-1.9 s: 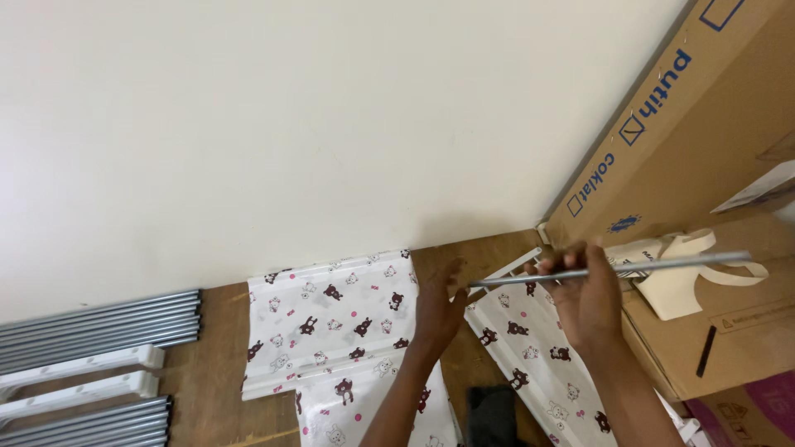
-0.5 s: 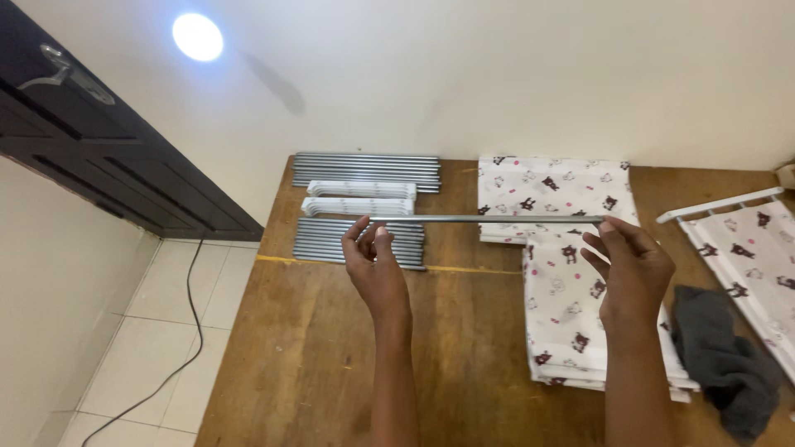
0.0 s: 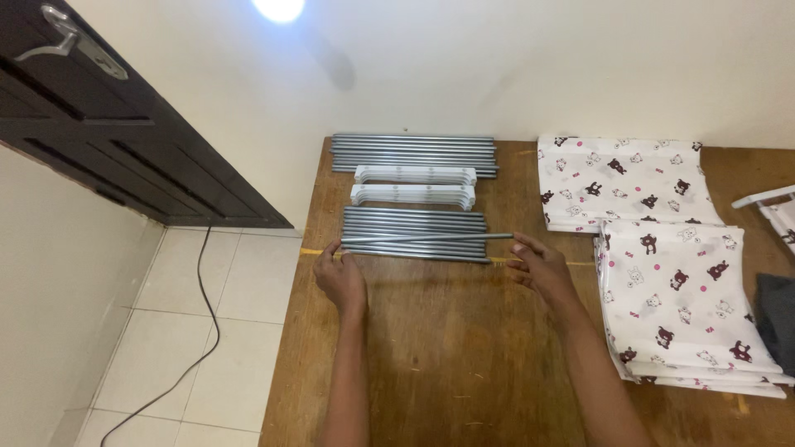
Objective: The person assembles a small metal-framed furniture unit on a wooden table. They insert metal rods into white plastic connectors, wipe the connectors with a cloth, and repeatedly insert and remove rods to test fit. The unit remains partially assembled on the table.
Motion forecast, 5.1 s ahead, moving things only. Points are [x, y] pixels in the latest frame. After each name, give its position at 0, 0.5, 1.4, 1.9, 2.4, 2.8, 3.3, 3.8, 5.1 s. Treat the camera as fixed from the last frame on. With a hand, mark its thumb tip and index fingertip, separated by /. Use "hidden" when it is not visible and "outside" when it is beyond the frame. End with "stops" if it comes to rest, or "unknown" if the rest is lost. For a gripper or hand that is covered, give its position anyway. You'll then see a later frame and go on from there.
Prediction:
silver metal rod: [426, 237] [410, 256] [418, 252] stops
dark gray cloth: [779, 320] [779, 320] [779, 320] outside outside [777, 300] outside stops
white bear-print fabric sheet: [783, 221] [783, 221] [783, 221] [783, 221] outside outside [711, 252] [604, 267] [650, 284]
white plastic connector bar: [765, 196] [765, 196] [765, 196] [765, 196] [773, 176] [783, 159] [590, 196] [482, 270] [519, 275]
left hand: [346, 256]/[339, 244] [346, 244]/[341, 236] [641, 236]/[625, 200] outside outside [727, 296]/[700, 276] [630, 228]/[630, 235] [537, 319]/[522, 292] [586, 232]/[563, 214]
right hand: [517, 248]/[515, 237] [481, 242]/[482, 234] outside outside outside outside outside [751, 288]/[745, 277] [567, 222]/[564, 212]

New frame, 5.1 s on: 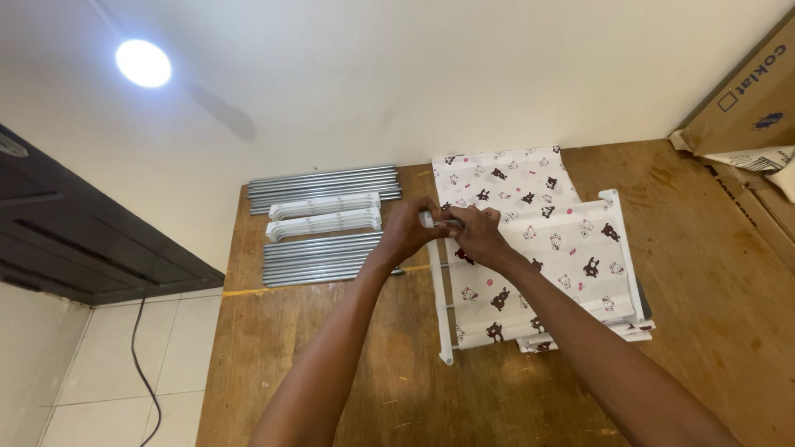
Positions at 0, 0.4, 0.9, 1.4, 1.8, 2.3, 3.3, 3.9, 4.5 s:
white plastic connector bar: [437, 288] [435, 280] [437, 276] [451, 275] [456, 275] [449, 268] [432, 254] [437, 256] [399, 281]
white plastic connector bar: [626, 258] [633, 263] [626, 260] [627, 268] [619, 271] [630, 271] [626, 282] [625, 283] [623, 277]
left hand: [454, 235]/[435, 223] [449, 224]/[421, 191] [440, 238]/[435, 236] [457, 249]/[453, 247] [471, 248]/[463, 248] [464, 251]/[453, 239] [440, 261]/[435, 253] [450, 315]/[441, 306] [367, 309]/[370, 322]
right hand: [447, 230]/[444, 222] [444, 223]/[444, 219] [447, 252]/[447, 242] [457, 250]/[459, 245] [470, 253]/[464, 246] [468, 258]/[464, 252] [449, 331]/[446, 315] [447, 318]/[449, 311] [439, 311]/[439, 287]

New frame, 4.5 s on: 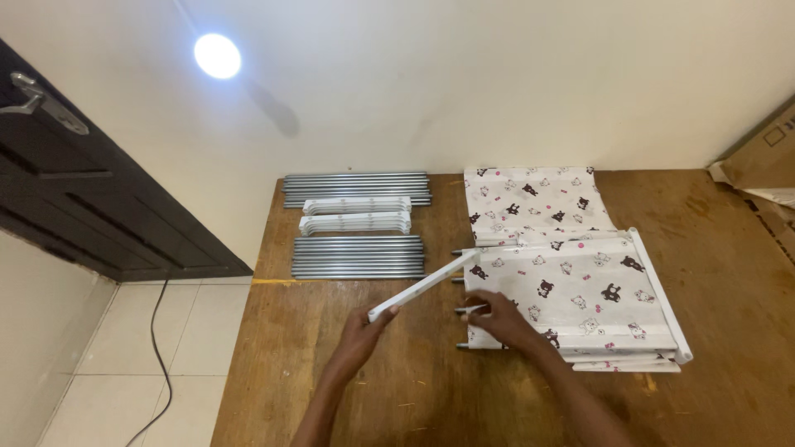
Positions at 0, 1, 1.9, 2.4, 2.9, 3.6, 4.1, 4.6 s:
white bear-print fabric sheet: [565, 296] [558, 286] [558, 286] [558, 286] [558, 286] [566, 295] [585, 290] [542, 292]
white plastic connector bar: [425, 284] [358, 209] [357, 222] stops
white plastic connector bar: [660, 294] [593, 216] [593, 216] [593, 216] [593, 216] [667, 282] [696, 286] [727, 295]
left hand: [395, 308]/[396, 322] [299, 212]/[302, 211] [306, 222]/[298, 217] [309, 223]/[288, 210] [353, 215]/[339, 195] [480, 298]/[466, 304] [492, 285]/[478, 292] [453, 280]/[445, 287]
right hand: [464, 317]/[465, 293] [410, 202]/[412, 203] [405, 209]/[409, 214] [407, 211]/[410, 213] [445, 216]/[445, 212] [672, 297]/[674, 294] [688, 288]/[678, 293] [724, 297]/[712, 301]

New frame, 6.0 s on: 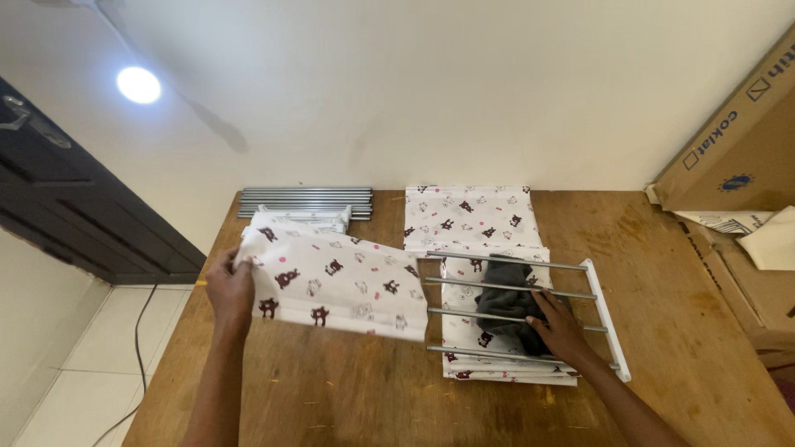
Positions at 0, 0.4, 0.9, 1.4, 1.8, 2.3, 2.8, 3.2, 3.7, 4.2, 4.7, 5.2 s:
white bear-print fabric sheet: [335, 281] [372, 232] [471, 239] [488, 192] [481, 212] stops
white plastic connector bar: [606, 318] [606, 318] [606, 318] [606, 318] [606, 318] [620, 326] [620, 304] [544, 305] [533, 308] [539, 320] [536, 323] [527, 332]
silver metal rod: [507, 261] [507, 261] [507, 261] [507, 261] [507, 261] [498, 259] [512, 253] [438, 258] [432, 279] [427, 282] [421, 276] [402, 272]
silver metal rod: [509, 287] [509, 287] [509, 287] [509, 287] [509, 287] [510, 289] [514, 286] [439, 293] [445, 310] [431, 319] [430, 318] [414, 324]
silver metal rod: [515, 319] [515, 319] [515, 319] [515, 319] [515, 319] [521, 322] [525, 318] [450, 328] [443, 347] [443, 350] [438, 353] [424, 359]
silver metal rod: [522, 358] [522, 358] [522, 358] [522, 358] [530, 358] [540, 357] [523, 359] [450, 370] [445, 384] [463, 383] [455, 382] [440, 389]
left hand: [248, 258]/[243, 248] [274, 217]/[268, 203] [393, 229]/[388, 222] [421, 206]/[406, 186] [419, 232]/[407, 215] [416, 249]/[413, 248] [443, 291]/[447, 288] [354, 312]/[360, 309] [358, 308]/[356, 305] [494, 279]/[491, 260] [514, 267]/[512, 262] [510, 274]/[503, 273]
right hand: [529, 318]/[535, 290] [506, 279]/[503, 269] [556, 230]/[551, 222] [559, 193]/[565, 174] [546, 225]/[559, 213] [584, 255]/[597, 242] [610, 295]/[608, 296] [532, 290]/[532, 290] [524, 301]/[531, 291] [517, 269]/[522, 265] [525, 266]/[518, 271] [521, 274]/[510, 278]

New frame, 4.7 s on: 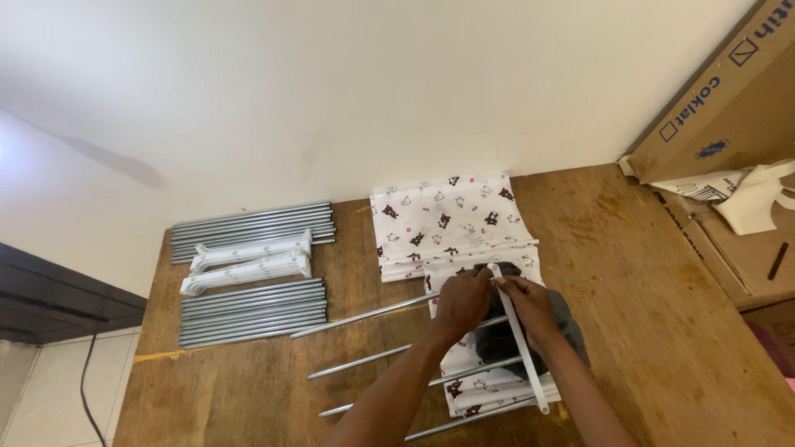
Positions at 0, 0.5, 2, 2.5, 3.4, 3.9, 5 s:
white plastic connector bar: [519, 338] [511, 348] [505, 330] [505, 330] [505, 330] [505, 330] [521, 340]
silver metal rod: [391, 308] [370, 306] [275, 302] [227, 246] [210, 245] hidden hidden
silver metal rod: [407, 348] [391, 354] [399, 344] stops
silver metal rod: [447, 427] [432, 437] [382, 446] [382, 446] [382, 446] [382, 446] [421, 417]
left hand: [490, 285]/[487, 279] [487, 294]/[480, 293] [167, 327]/[155, 312] [127, 273]/[108, 256] [134, 263]/[125, 249] [264, 255]/[241, 222] [451, 343]/[438, 346]
right hand: [500, 279]/[493, 283] [497, 289]/[486, 293] [388, 284]/[396, 277] [323, 226]/[327, 228] [352, 256]/[358, 240] [438, 263]/[450, 231] [519, 322]/[512, 326]

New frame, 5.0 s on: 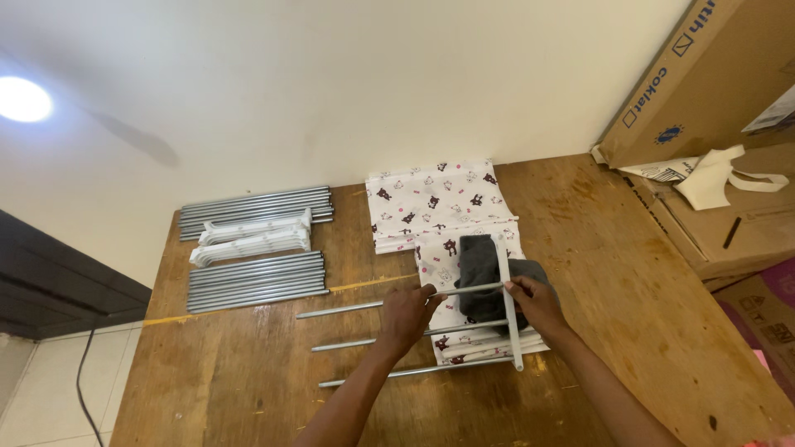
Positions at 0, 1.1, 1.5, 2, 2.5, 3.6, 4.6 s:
white plastic connector bar: [509, 302] [505, 289] [490, 286] [494, 280] [494, 280] [494, 280] [493, 289]
silver metal rod: [400, 300] [351, 319] [310, 304] [287, 264] [247, 238] [235, 218] hidden
silver metal rod: [411, 335] [419, 322] [394, 323] [387, 323] [387, 323] hidden [394, 320]
silver metal rod: [417, 370] [425, 361] [408, 359] [395, 362] hidden hidden [405, 361]
left hand: [444, 296]/[432, 300] [387, 302]/[378, 314] [330, 297]/[337, 289] [221, 278]/[218, 270] [142, 258]/[137, 242] [165, 221]/[151, 214] [389, 325]/[397, 317]
right hand: [507, 282]/[500, 288] [498, 267]/[493, 269] [431, 261]/[436, 254] [385, 244]/[380, 246] [342, 223]/[349, 224] [332, 216]/[345, 200] [496, 301]/[498, 300]

